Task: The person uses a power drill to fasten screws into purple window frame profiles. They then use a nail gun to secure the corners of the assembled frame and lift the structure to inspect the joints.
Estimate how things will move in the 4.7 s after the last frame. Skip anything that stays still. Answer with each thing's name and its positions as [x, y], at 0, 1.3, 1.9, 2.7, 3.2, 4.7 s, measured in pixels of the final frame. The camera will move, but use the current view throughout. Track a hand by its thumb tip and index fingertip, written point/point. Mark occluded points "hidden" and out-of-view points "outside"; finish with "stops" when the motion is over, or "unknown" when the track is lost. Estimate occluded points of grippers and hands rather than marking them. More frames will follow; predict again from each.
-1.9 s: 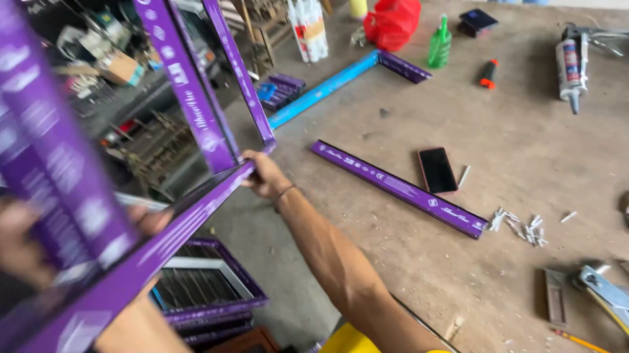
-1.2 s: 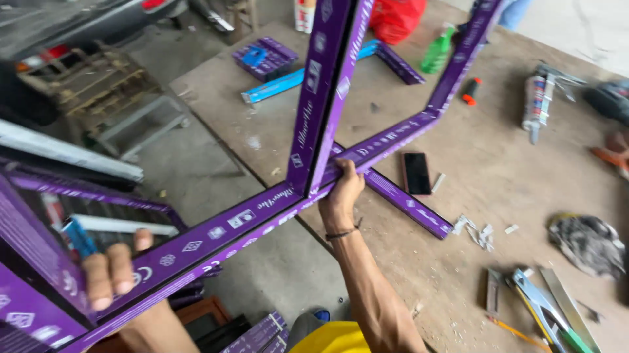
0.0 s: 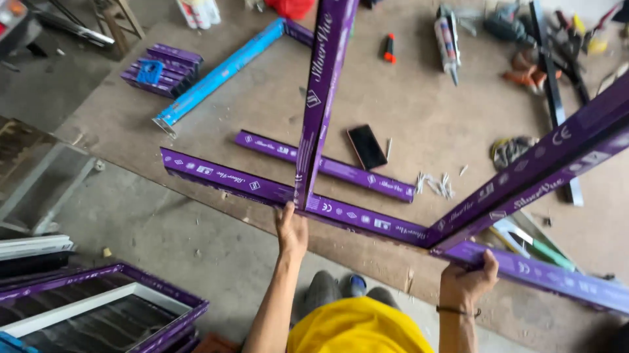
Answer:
large purple window frame: [383, 186] [353, 179] [353, 176] [327, 176] [321, 175] [330, 148]
left hand: [290, 206]/[282, 192] [354, 242]/[359, 200] [357, 244]/[363, 220] [354, 245]/[365, 225] [241, 183]/[221, 146] [167, 135]/[201, 93]
right hand: [488, 252]/[488, 257] [396, 247]/[404, 252] [393, 236]/[400, 240] [385, 202]/[400, 190] [376, 193]/[386, 186] [378, 197]/[393, 191]

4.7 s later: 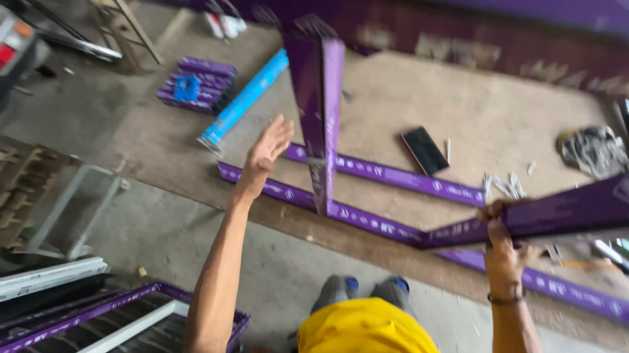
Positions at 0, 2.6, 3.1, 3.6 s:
large purple window frame: [423, 167] [401, 198] [416, 197] [408, 191]
left hand: [269, 172]/[283, 120] [272, 98]/[269, 105] [327, 225]/[331, 198] [327, 219]/[329, 199]
right hand: [489, 217]/[510, 211] [601, 329]/[594, 307] unknown

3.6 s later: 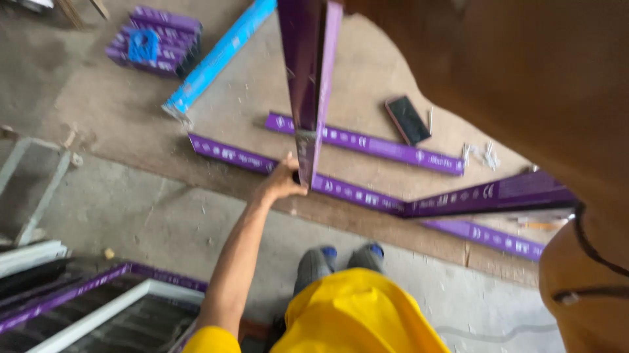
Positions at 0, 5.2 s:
large purple window frame: [398, 167] [523, 177]
left hand: [308, 197]/[310, 175] outside

